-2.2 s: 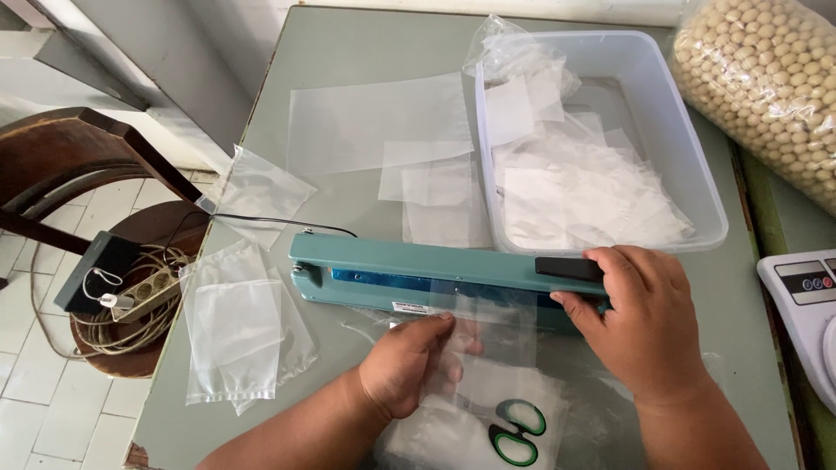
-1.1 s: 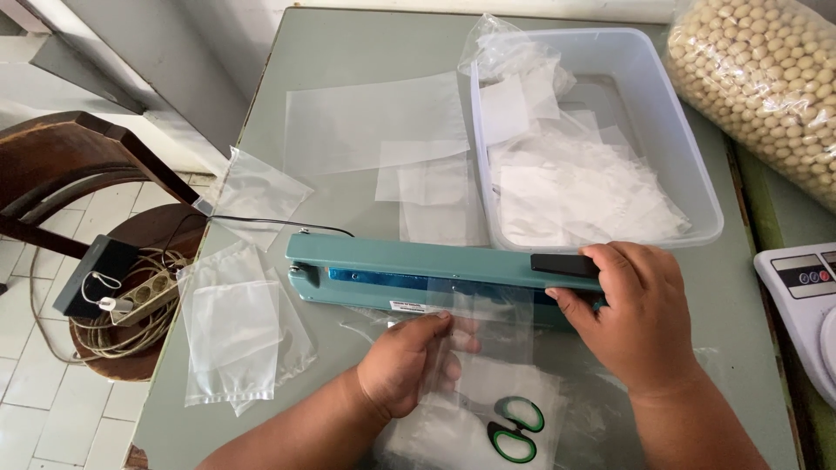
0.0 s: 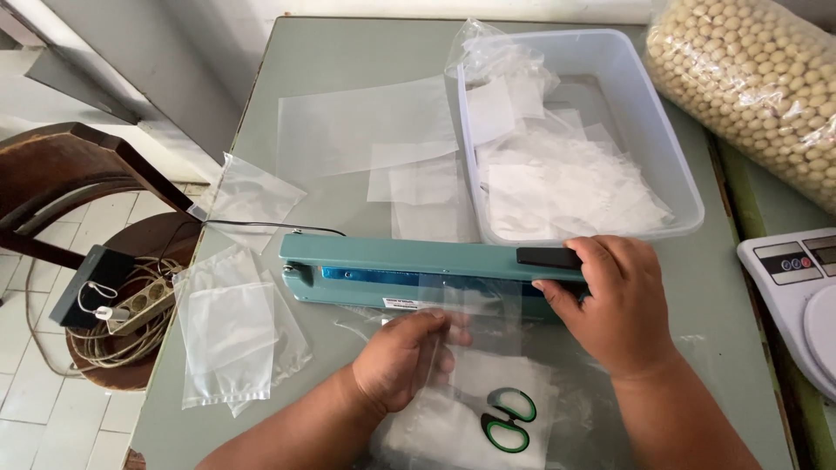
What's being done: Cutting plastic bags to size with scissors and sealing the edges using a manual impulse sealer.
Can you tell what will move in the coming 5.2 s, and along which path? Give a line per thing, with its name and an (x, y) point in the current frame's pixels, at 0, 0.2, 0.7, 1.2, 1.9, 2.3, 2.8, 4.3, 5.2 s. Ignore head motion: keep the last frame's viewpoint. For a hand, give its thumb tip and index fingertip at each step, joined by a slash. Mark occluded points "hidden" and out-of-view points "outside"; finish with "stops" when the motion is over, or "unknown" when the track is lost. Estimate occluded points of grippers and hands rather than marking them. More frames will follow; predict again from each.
clear plastic bag: (469, 337) (468, 338) (469, 337) (468, 334) (468, 338) (473, 338) (502, 364) (475, 314) (349, 274)
green and black scissors: (495, 413) (495, 413) (495, 413) (495, 413) (495, 413) (495, 413) (495, 413) (495, 413) (502, 389)
left hand: (436, 313)/(467, 323) (438, 318)/(468, 322) (439, 316)/(468, 322) (439, 320)/(469, 328) (446, 311)/(456, 322) (441, 320)/(470, 323) (462, 362)/(491, 359) (460, 382)/(487, 383) (403, 314)/(413, 308)
right hand: (538, 279)/(569, 245) (540, 280)/(571, 246) (548, 280)/(572, 236) (550, 269)/(590, 221) (517, 309)/(516, 320) (528, 316)/(518, 323) (553, 352)/(544, 329) (552, 357)/(562, 308) (527, 418)/(502, 376)

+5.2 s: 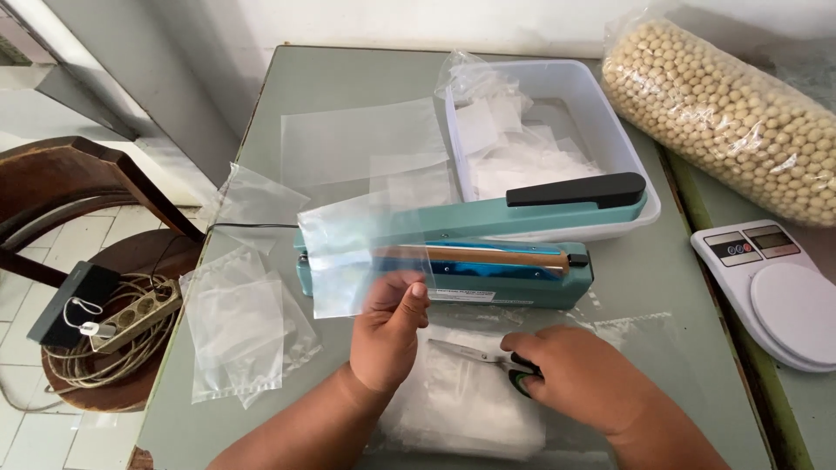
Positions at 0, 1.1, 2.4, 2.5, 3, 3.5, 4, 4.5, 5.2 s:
clear plastic bag: (366, 255) (371, 261) (376, 261) stops
green and black scissors: (503, 362) (465, 357) (471, 351) (466, 352) (462, 351) stops
left hand: (416, 288)/(423, 285) (422, 290)/(424, 302) (433, 292)/(430, 305) (435, 292)/(427, 306) (439, 294)/(428, 309) stops
right hand: (527, 383)/(502, 349) (471, 392)/(444, 354) (477, 382)/(448, 355) (470, 387)/(448, 359) (456, 385)/(448, 359) (458, 386)/(447, 359) (464, 384)/(449, 360) (456, 384)/(450, 366) (453, 388)/(446, 357)

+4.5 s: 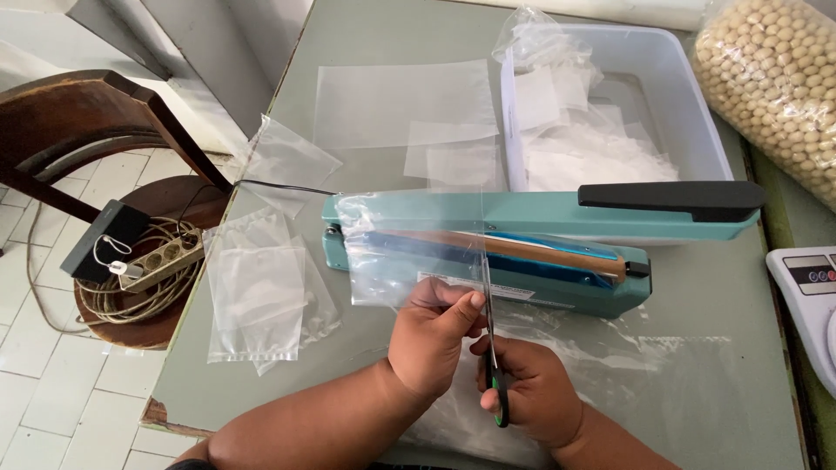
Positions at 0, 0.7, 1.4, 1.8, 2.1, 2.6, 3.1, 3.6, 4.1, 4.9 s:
clear plastic bag: (413, 248) (415, 247) (417, 249) (420, 252) (422, 249) (424, 257) (415, 255) (419, 256) (422, 258) (424, 262)
left hand: (478, 296)/(462, 311) (480, 295)/(463, 308) (477, 295)/(476, 295) (483, 301)/(480, 305) (478, 299)/(477, 308) (477, 296)/(468, 315) (476, 294)/(470, 314) (476, 295)/(472, 314) stops
right hand: (485, 397)/(477, 369) (480, 398)/(473, 358) (480, 397)/(475, 357) (485, 397)/(476, 362) (484, 398)/(475, 355) (507, 395)/(475, 355) (476, 399)/(473, 349) (475, 404)/(477, 350) (465, 404)/(470, 351) (467, 404)/(473, 356)

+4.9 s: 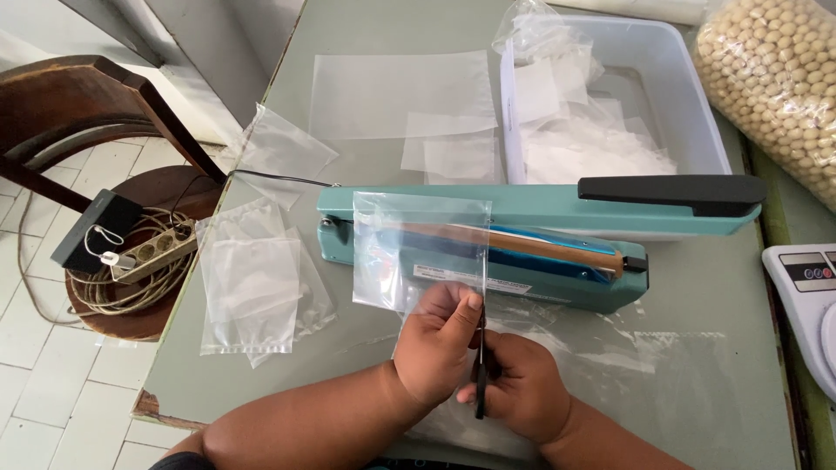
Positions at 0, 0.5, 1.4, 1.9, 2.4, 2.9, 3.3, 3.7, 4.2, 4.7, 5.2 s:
clear plastic bag: (421, 255) (421, 257) (422, 259) (426, 263) (426, 265) (415, 255) (371, 226) (475, 205) (560, 429) (600, 384) (675, 382)
green and black scissors: (482, 350) (484, 348) (486, 348) (487, 351) (486, 346) (491, 351) (470, 402) (479, 388) (478, 378) stops
left hand: (475, 296)/(473, 310) (474, 297)/(474, 311) (474, 305)/(474, 313) (475, 298)/(480, 313) (474, 296)/(478, 318) (465, 291)/(469, 305) (431, 269)/(440, 273) (461, 280)/(460, 286) (506, 353)/(535, 351) (512, 389)/(543, 327) (504, 382)/(519, 339)
right hand: (462, 398)/(469, 350) (464, 394)/(468, 356) (470, 396)/(470, 343) (468, 398)/(467, 347) (461, 386)/(461, 340) (479, 398)/(469, 344) (466, 449)/(461, 383) (500, 418)/(500, 403) (515, 394)/(516, 392) (665, 351)/(651, 352) (727, 373)/(759, 351)

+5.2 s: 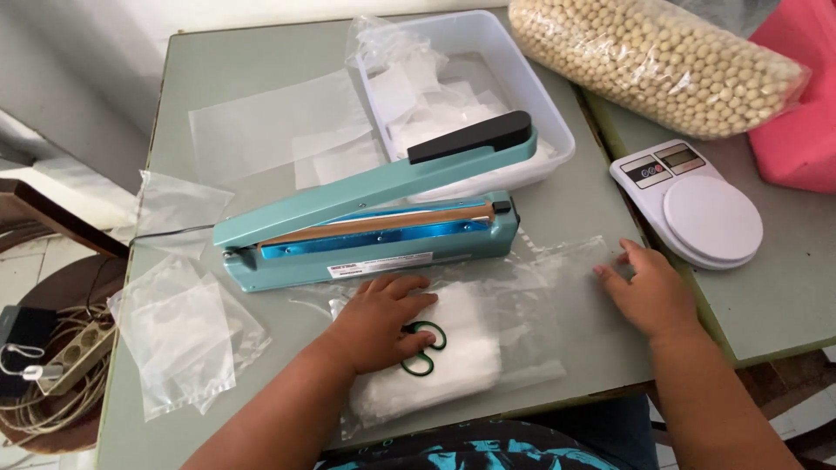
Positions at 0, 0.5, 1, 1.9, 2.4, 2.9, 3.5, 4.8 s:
left hand: (430, 337)/(435, 297) (431, 336)/(436, 298) (430, 334)/(436, 297) (432, 327)/(435, 297) (433, 320)/(436, 296) (433, 317)/(436, 295) (425, 300)/(423, 283) (425, 294)/(425, 280)
right hand: (602, 267)/(623, 242) (599, 299)/(588, 271) (594, 355)/(587, 283) unknown

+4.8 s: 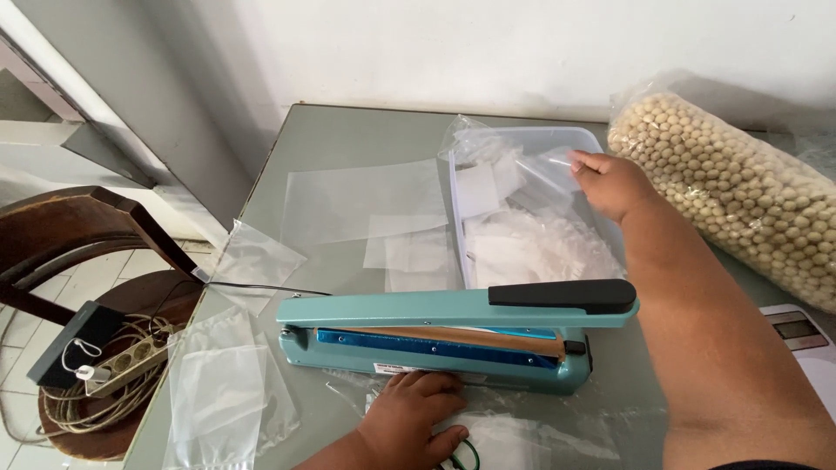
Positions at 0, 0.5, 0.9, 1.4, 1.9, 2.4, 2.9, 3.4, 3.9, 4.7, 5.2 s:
clear plastic bag: (542, 180) (583, 176) (731, 302) (547, 391) (510, 403) (457, 462) (444, 449) (446, 433) (448, 432) (475, 418) (480, 432)
left hand: (468, 429)/(469, 406) (464, 432)/(465, 408) (466, 445)/(461, 407) outside/(471, 415) (464, 449)/(461, 443) (418, 409)/(419, 419) (404, 381)/(407, 384) (407, 371)/(409, 375) (401, 366)/(405, 368) (433, 407)/(433, 414) (438, 438)/(431, 444)
right hand: (574, 162)/(571, 151) (630, 150)/(619, 158) outside/(825, 261) (633, 395)/(597, 406) (575, 380)/(557, 378) outside/(506, 423) (504, 431)/(514, 447) (504, 416)/(527, 445) (507, 422)/(523, 445) (521, 375)/(507, 389) (533, 386)/(514, 398)

